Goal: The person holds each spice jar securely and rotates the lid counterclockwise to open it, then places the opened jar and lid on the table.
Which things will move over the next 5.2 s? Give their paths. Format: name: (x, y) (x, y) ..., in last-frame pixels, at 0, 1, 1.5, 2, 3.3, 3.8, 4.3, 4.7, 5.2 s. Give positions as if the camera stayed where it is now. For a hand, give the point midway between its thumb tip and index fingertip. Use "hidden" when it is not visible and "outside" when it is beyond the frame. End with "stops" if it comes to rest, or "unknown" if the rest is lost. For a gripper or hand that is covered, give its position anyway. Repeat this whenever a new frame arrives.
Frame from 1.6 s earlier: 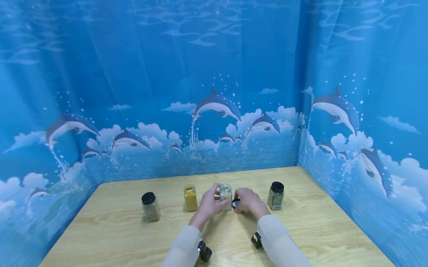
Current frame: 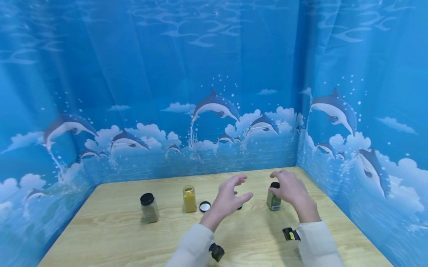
glass jar of green herbs: (274, 200) (274, 200) (275, 199) (273, 203) (264, 209) (262, 210) (257, 213) (254, 214) (251, 215)
black lid of the green herb jar: (275, 185) (275, 185) (276, 187) (274, 190) (264, 196) (262, 197) (256, 200) (253, 201) (251, 203)
left hand: (251, 184) (268, 196) (274, 196) (272, 201) (263, 206) (262, 207) (257, 211) (254, 213) (251, 215)
right hand: (269, 185) (276, 187) (276, 186) (276, 188) (260, 194) (259, 195) (255, 197) (252, 199) (249, 204)

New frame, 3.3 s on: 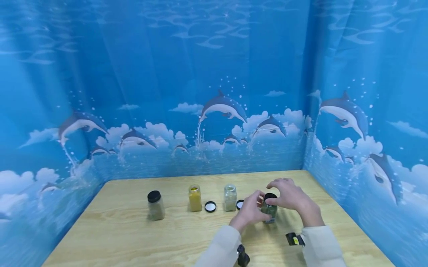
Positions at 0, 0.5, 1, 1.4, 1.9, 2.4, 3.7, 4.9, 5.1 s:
glass jar of green herbs: (270, 211) (268, 212) (262, 214) (259, 215) (256, 217) stops
black lid of the green herb jar: (270, 198) (268, 199) (262, 202) (259, 203) stops
left hand: (269, 208) (267, 209) (262, 212) (259, 215) stops
right hand: (266, 196) (264, 197) (261, 199) (257, 200) (254, 205) stops

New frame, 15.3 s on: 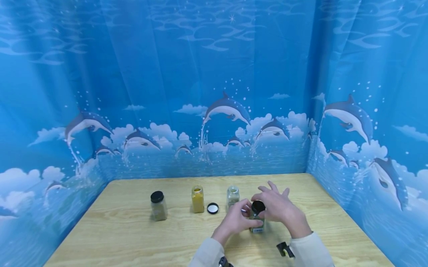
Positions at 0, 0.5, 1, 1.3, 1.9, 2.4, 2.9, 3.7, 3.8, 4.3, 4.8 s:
black lid of the green herb jar: (258, 206) (258, 206) (259, 206) (259, 206) (258, 206) (259, 206) (258, 206) (258, 206) (258, 206) (258, 204) (264, 197)
right hand: (256, 209) (255, 209) (256, 211) (256, 210) (253, 209) (255, 210) (256, 210) (256, 210) (256, 210) (256, 207) (260, 200)

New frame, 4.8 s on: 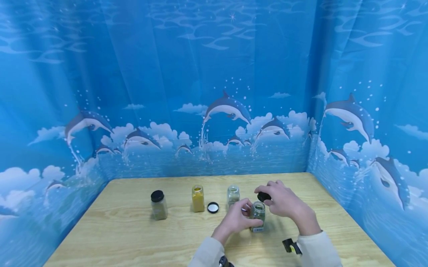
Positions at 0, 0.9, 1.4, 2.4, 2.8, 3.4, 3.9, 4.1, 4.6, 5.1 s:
black lid of the green herb jar: (264, 197) (277, 202) (276, 207) (272, 223) (273, 224) (281, 233) stops
left hand: (258, 218) (258, 218) (258, 219) (258, 218) (258, 218) (258, 218) (258, 218) (258, 217) (257, 214) (233, 205)
right hand: (260, 199) (271, 207) (272, 212) (272, 223) (274, 225) (278, 226) (276, 224) (274, 221) (271, 208) (255, 182)

